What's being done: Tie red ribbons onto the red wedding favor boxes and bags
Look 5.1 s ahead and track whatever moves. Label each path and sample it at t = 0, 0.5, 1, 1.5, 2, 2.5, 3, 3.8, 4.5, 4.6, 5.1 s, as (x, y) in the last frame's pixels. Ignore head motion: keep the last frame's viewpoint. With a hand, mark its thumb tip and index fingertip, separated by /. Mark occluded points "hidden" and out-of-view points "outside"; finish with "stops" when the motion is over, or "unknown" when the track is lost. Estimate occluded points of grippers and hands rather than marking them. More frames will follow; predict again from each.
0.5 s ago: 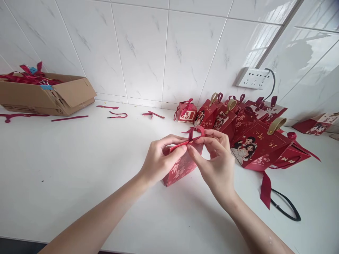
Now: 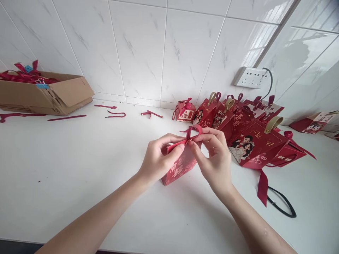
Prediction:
red floral favor bag with calligraphy and red loop handle: (181, 163) (181, 164) (182, 164) (188, 160) (180, 150) (176, 150) (178, 150) (187, 151) (196, 210) (197, 209) (188, 158)
left hand: (184, 145)/(189, 143) (184, 149)/(187, 147) (183, 150)/(186, 151) (184, 150)/(183, 154) (190, 161)/(190, 168) (193, 170)/(191, 180) (195, 174)/(192, 175) (184, 153)/(191, 137) (176, 141)/(175, 140) (174, 142)/(174, 139) (182, 143)/(182, 140)
right hand: (192, 143)/(193, 141) (193, 143)/(195, 143) (191, 144)/(195, 144) (189, 147)/(193, 145) (194, 159)/(195, 158) (194, 172)/(195, 168) (198, 165)/(195, 169) (188, 147)/(187, 133) (189, 166)/(182, 163) (191, 165)/(185, 162) (203, 133)/(201, 132)

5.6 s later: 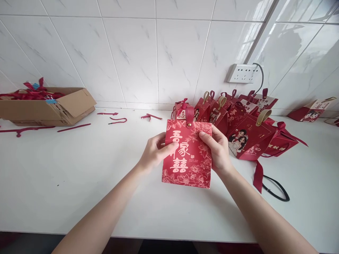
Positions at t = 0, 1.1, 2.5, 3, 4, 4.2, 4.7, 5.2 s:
red floral favor bag with calligraphy and red loop handle: (188, 154) (196, 142) (183, 146) (183, 146) (194, 121) (194, 125) (171, 140) (177, 137)
left hand: (179, 143)/(177, 141) (191, 160)/(180, 149) (168, 131)/(176, 138) (163, 127)/(175, 138) (177, 147)/(174, 126) (175, 141)/(174, 132) (178, 149)/(177, 138) (168, 141)/(168, 128)
right hand: (200, 131)/(198, 129) (214, 126)/(210, 122) (196, 130)/(182, 138) (194, 132)/(185, 140) (199, 134)/(203, 119) (195, 141)/(205, 118) (184, 157)/(184, 139) (184, 151)/(189, 127)

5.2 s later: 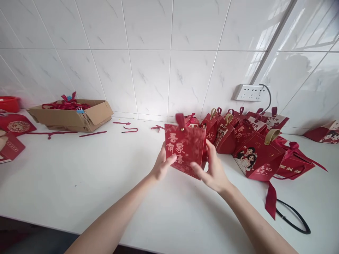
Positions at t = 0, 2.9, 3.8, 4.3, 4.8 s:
red bride-and-groom favor bag with gold handle: (257, 157) (257, 157) (205, 141) (202, 155) (198, 168)
left hand: (177, 153)/(177, 140) (176, 167)/(181, 172) (198, 184)/(185, 147) (201, 198)/(192, 156) unknown

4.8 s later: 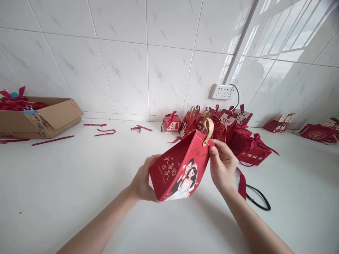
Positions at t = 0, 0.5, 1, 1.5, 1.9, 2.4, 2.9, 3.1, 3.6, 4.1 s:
red bride-and-groom favor bag with gold handle: (179, 168) (181, 155) (180, 147) (185, 173) (181, 176) (179, 182) (179, 184) (180, 183) (181, 187) (182, 188)
right hand: (211, 146)/(208, 143) (202, 153)/(207, 137) (198, 150)/(202, 138) (197, 150)/(195, 151) (189, 158)/(191, 160) (186, 166)/(186, 166) (191, 162)/(189, 162) (189, 162)/(187, 163) (191, 158)/(188, 166) (186, 164)/(189, 164)

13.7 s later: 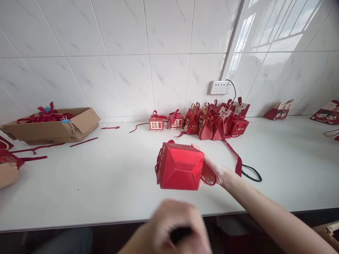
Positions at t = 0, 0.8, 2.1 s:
red gift box with ribbon bow and cord handles: (181, 166) (175, 142) (174, 153)
right hand: (190, 146)/(181, 161) (179, 158)/(188, 133) (184, 143)/(187, 148)

